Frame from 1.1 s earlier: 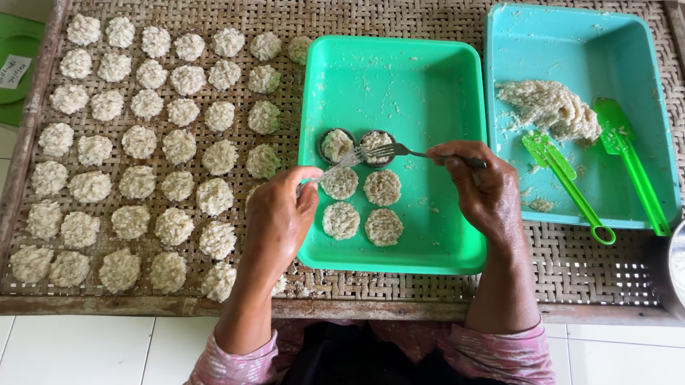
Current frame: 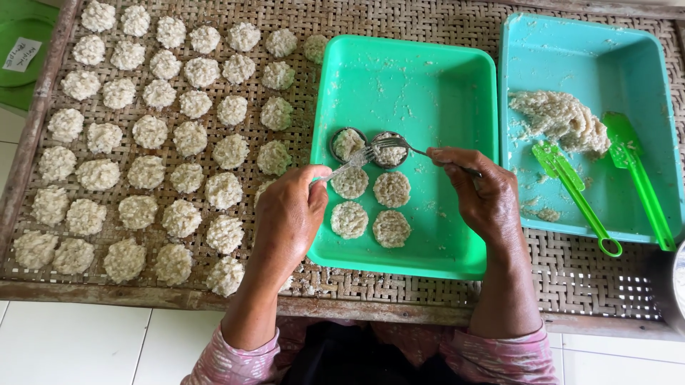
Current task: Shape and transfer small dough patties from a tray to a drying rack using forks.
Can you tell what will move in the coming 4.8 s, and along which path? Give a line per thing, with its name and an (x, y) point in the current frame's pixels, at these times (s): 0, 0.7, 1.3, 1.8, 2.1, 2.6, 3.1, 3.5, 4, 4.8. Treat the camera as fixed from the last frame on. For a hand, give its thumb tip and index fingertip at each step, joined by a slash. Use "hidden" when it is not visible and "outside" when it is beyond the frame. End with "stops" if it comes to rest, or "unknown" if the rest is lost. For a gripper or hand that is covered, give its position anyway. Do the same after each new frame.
light silver fork: (338, 170) (342, 167) (349, 158) (354, 162) (354, 169) (320, 160) (317, 168) (323, 161) (327, 157) (316, 163)
dark metal fork: (427, 154) (427, 150) (436, 148) (449, 146) (457, 154) (467, 147) (383, 147) (389, 148) (396, 152) (410, 162)
left hand: (319, 185)/(326, 172) (326, 180)/(332, 169) (331, 172)/(337, 160) (338, 175)/(344, 161) (335, 182)/(342, 168) (305, 179)/(304, 165) (302, 183)/(306, 170) (313, 172)/(317, 163) (313, 167)/(318, 158) (300, 174)/(308, 163)
right hand: (443, 163)/(434, 158) (447, 164)/(435, 160) (454, 163)/(442, 159) (471, 158)/(458, 157) (477, 158)/(464, 158) (496, 158)/(491, 152) (397, 159)/(385, 152) (407, 156)/(391, 149) (406, 161)/(391, 153) (419, 167)/(404, 162)

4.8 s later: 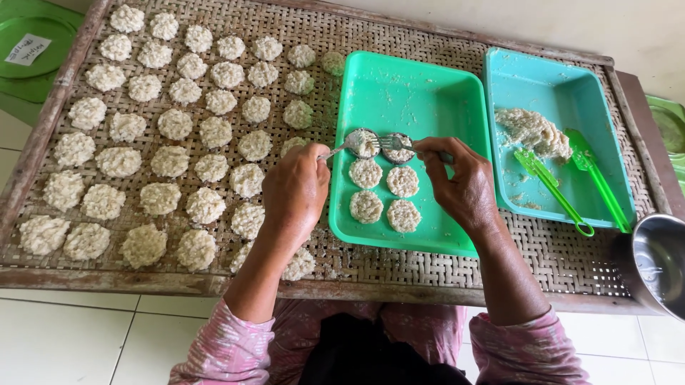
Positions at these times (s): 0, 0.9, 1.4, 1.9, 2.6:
dark metal fork: (422, 150) (450, 136) (403, 134) (392, 127) (405, 137)
right hand: (429, 154)/(418, 149) (469, 142)/(457, 134) (421, 134)/(409, 129) (412, 127)/(399, 121) (426, 136)/(412, 133)

